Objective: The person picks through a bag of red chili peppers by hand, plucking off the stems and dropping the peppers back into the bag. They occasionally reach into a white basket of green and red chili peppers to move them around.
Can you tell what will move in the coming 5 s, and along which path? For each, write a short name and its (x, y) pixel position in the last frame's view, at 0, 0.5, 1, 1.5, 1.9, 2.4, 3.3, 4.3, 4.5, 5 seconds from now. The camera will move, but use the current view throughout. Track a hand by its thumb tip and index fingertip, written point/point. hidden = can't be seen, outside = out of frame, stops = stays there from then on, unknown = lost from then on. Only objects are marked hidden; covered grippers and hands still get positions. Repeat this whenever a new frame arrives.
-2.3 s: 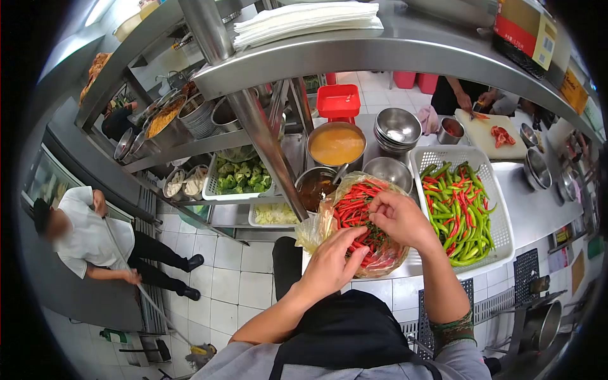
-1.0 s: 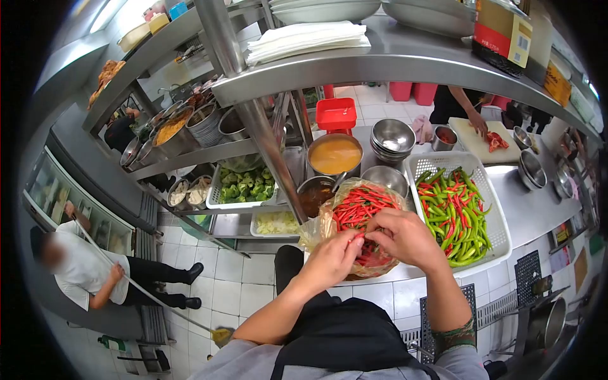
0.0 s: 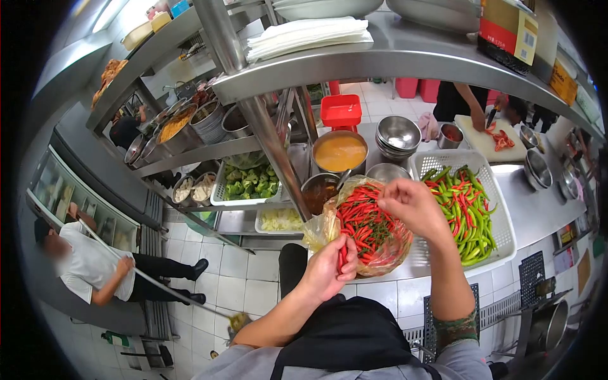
handful of red chili peppers: (342, 257) (369, 271) (354, 282) (326, 238) (366, 264) (344, 258) (337, 261) (352, 271) (350, 274) (344, 271)
left hand: (338, 233)/(349, 249) (370, 243)/(372, 264) (351, 258)/(366, 274) (341, 231)/(343, 235) (371, 256)/(369, 271) (342, 237)/(349, 252) (337, 241)/(345, 250) (353, 249)/(358, 269) (348, 251)/(361, 268) (343, 246)/(356, 259)
right hand: (381, 202)/(385, 203) (384, 248)/(388, 245) (400, 212)/(403, 209) (381, 242)/(383, 235) (381, 261)/(384, 258) (370, 229)/(368, 225) (377, 202)/(378, 195) (371, 230)/(369, 220) (373, 206)/(371, 199) (382, 244)/(379, 237)

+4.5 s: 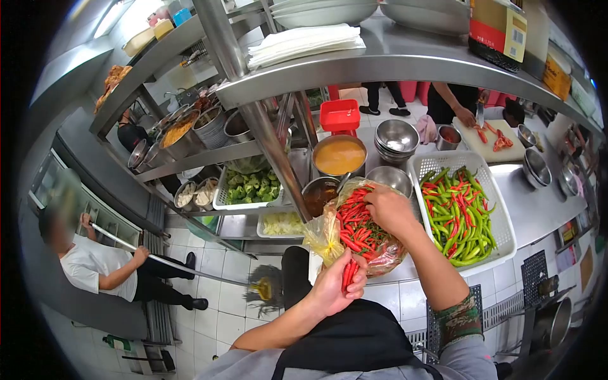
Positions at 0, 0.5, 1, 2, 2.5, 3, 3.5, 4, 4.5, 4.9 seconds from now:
handful of red chili peppers: (350, 273) (344, 270) (361, 262) (350, 264) (357, 268) (354, 258) (327, 237) (357, 244) (356, 271) (350, 267)
left hand: (347, 250)/(361, 266) (342, 245)/(355, 257) (357, 239)/(364, 256) (347, 242)/(362, 249) (357, 243)/(367, 261) (351, 237)/(359, 254) (339, 232)/(342, 235) (366, 243)/(370, 251) (360, 253)/(363, 265) (356, 259)/(360, 255)
right hand: (371, 207)/(370, 200) (380, 242)/(377, 236) (375, 243)/(378, 242) (373, 219)/(373, 214) (381, 259)/(382, 254) (380, 225)/(383, 221) (379, 206)/(381, 202) (371, 227)/(374, 230) (382, 227)/(384, 224) (373, 235)/(367, 225)

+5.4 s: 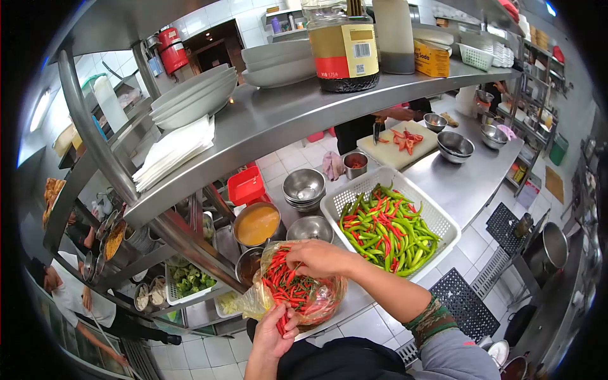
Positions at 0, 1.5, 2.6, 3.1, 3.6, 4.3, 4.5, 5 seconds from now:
handful of red chili peppers: (282, 320) (377, 251) hidden hidden hidden hidden hidden hidden
handful of red chili peppers: hidden hidden hidden (284, 288) (288, 297) (268, 313) (267, 313) (281, 307)
left hand: (279, 306)/(285, 305) (369, 237)/(380, 237) (301, 315)/(294, 298) (281, 295)/(279, 287) (290, 301)/(288, 294) (277, 306)/(278, 305) (276, 307)/(280, 302) (289, 303)/(296, 293)
right hand: (300, 271)/(295, 266) (428, 262)/(428, 256) (307, 270)/(308, 262) (291, 286)/(289, 278) (291, 292)/(298, 292) (290, 253)/(289, 245) (287, 257)/(285, 252) (284, 297)/(288, 294)

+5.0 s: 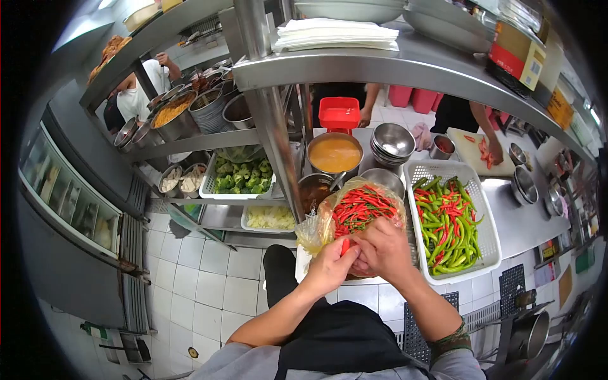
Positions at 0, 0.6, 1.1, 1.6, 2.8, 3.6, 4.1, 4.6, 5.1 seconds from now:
handful of red chili peppers: (345, 247) (342, 252) (345, 258) (358, 275) (335, 276) (343, 227) (364, 250) (362, 246) (354, 254)
left hand: (358, 247)/(366, 239) (351, 254)/(358, 244) (346, 233)/(357, 241) (366, 258)/(365, 275) (343, 258)/(353, 265) (357, 222)/(361, 220) (372, 233)/(378, 243) (368, 246)/(371, 258) (363, 245)/(371, 253)
right hand: (359, 239)/(365, 238) (374, 195)/(373, 186) (366, 248)/(362, 240) (372, 249)/(374, 251) (373, 197)/(376, 194) (366, 206)/(365, 209) (374, 223)/(376, 226) (378, 235)/(376, 232) (371, 231)/(374, 227)

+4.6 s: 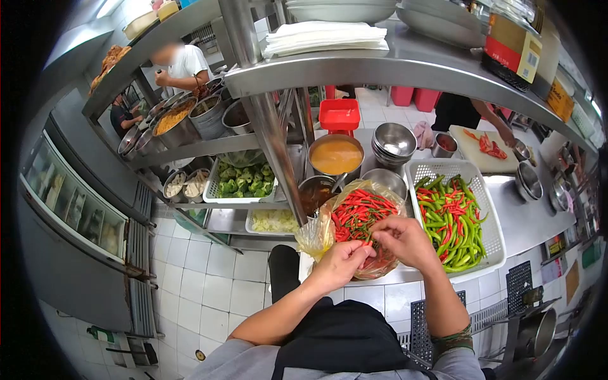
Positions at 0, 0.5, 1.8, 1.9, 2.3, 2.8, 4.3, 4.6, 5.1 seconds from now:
handful of red chili peppers: (362, 247) (353, 256) (343, 226) (340, 224) (330, 252) (333, 236) (349, 222) (351, 235) (325, 254)
left hand: (368, 248)/(371, 259) (363, 247)/(371, 254) (354, 219)/(356, 230) (350, 219)/(352, 227) (332, 226)/(339, 234) (351, 228)/(346, 230) (367, 214)/(365, 223) (358, 212)/(359, 222) (324, 234)/(328, 246)
right hand: (377, 236)/(376, 233) (370, 232)/(373, 228) (364, 225)/(369, 225) (364, 216)/(370, 219) (363, 250)/(371, 245) (357, 241)/(364, 237) (372, 211)/(370, 211) (372, 213)/(374, 212) (365, 237)/(354, 230)

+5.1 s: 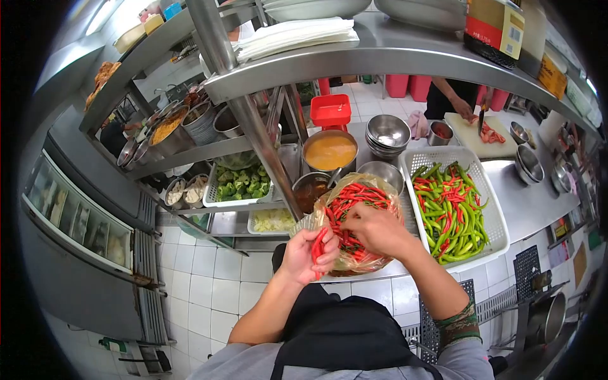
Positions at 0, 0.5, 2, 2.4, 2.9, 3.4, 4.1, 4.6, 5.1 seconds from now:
handful of red chili peppers: (318, 249) (324, 258) (338, 251) (357, 269) (476, 228) hidden hidden hidden hidden
left hand: (316, 229)/(321, 241) (317, 232)/(334, 241) (344, 233)/(351, 242) (367, 250)/(373, 257) (477, 199)/(484, 209) (432, 202)/(434, 191) (369, 287)/(376, 271) (349, 250)/(349, 240) (355, 232)/(355, 224)
right hand: (359, 230)/(347, 224) (351, 227)/(344, 217) (355, 222)/(357, 227) (404, 207)/(406, 197) (467, 270)/(464, 270) (461, 272)/(458, 273) (378, 241)/(377, 237) (365, 231)/(371, 227) (358, 222)/(359, 223)

